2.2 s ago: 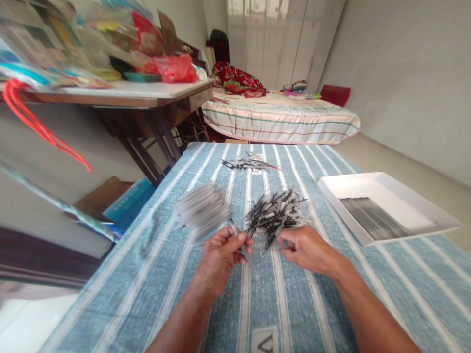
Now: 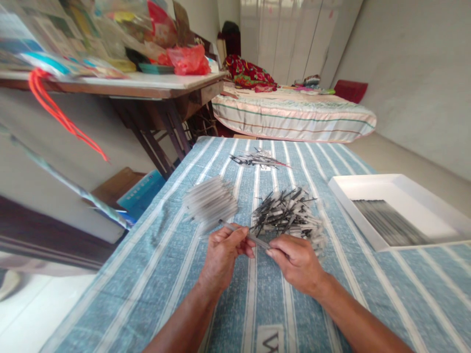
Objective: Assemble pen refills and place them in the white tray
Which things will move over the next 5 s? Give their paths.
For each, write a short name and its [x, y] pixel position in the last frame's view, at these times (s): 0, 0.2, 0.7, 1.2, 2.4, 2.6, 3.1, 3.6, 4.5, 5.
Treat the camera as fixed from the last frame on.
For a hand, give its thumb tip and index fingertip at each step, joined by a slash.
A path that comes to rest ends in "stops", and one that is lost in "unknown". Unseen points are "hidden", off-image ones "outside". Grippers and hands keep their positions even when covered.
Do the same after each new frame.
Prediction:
translucent pen barrel with black tip: [252, 238] [252, 235] [306, 200] [388, 214] hidden hidden hidden hidden hidden hidden
translucent pen barrel: hidden hidden hidden hidden hidden hidden hidden hidden [228, 228] [237, 237]
left hand: [250, 229]/[250, 236] [249, 227]/[249, 234] [257, 226]/[255, 236] [254, 229]/[251, 230] [227, 228]/[229, 226] [231, 232]/[233, 234] [231, 234]/[231, 238] [233, 231]/[234, 234] [245, 228]/[246, 219] [255, 242]/[264, 231]
right hand: [271, 249]/[272, 258] [268, 248]/[273, 259] [319, 210]/[317, 217] [395, 220]/[393, 224] [376, 219]/[376, 221] [337, 221]/[336, 228] [293, 226]/[295, 234] [289, 226]/[289, 232] [303, 234]/[300, 238] [291, 225]/[289, 230]

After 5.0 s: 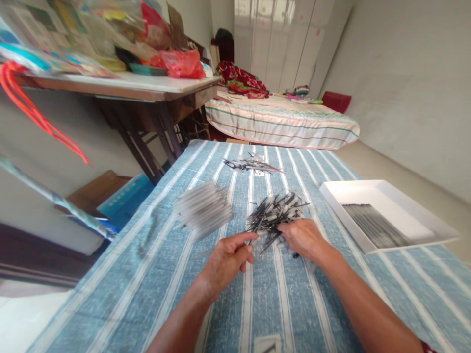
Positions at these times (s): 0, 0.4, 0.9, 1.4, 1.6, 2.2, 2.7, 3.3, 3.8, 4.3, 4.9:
thin black pen refill: hidden hidden hidden hidden [274, 230] [289, 235] [284, 236] [274, 242] [272, 248] [270, 255] [271, 256]
left hand: [251, 250]/[259, 238] [252, 251]/[260, 238] [255, 252]/[261, 241] [256, 253]/[262, 244] [257, 252]/[263, 243] [253, 243]/[260, 228] [260, 250]/[268, 236] [266, 256]/[274, 246] [268, 259]/[275, 251] [271, 266]/[278, 265] [269, 266]/[276, 267]
right hand: [285, 231]/[284, 236] [288, 229]/[284, 234] [293, 225]/[287, 227] [292, 227]/[286, 229] [286, 230]/[281, 234] [307, 246]/[303, 249] [302, 242]/[301, 248] [281, 247]/[280, 245] [278, 252]/[274, 250] [275, 260]/[271, 260] [276, 262]/[275, 262]

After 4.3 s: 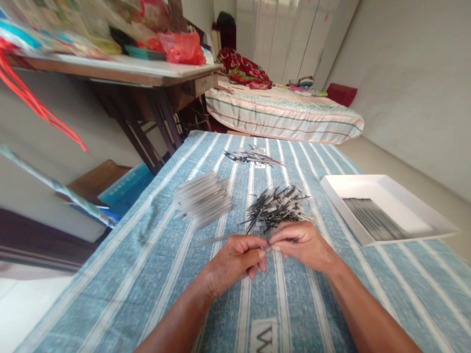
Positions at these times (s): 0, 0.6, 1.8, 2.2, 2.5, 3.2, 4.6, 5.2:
translucent pen barrel: [230, 239] [229, 240] [229, 239] [229, 239] [229, 239] [232, 236] [251, 245] [253, 247]
left hand: [268, 254]/[276, 254] [266, 254]/[273, 256] [266, 255]/[272, 258] [266, 254]/[271, 256] [265, 258]/[271, 260] [265, 250]/[266, 255] [264, 238]/[256, 242] [258, 231]/[253, 239]
right hand: [273, 248]/[269, 249] [274, 251]/[273, 251] [271, 246]/[279, 257] [270, 243]/[277, 256] [271, 244]/[278, 255] [267, 231]/[282, 249] [312, 250]/[314, 258] [305, 247]/[300, 247]

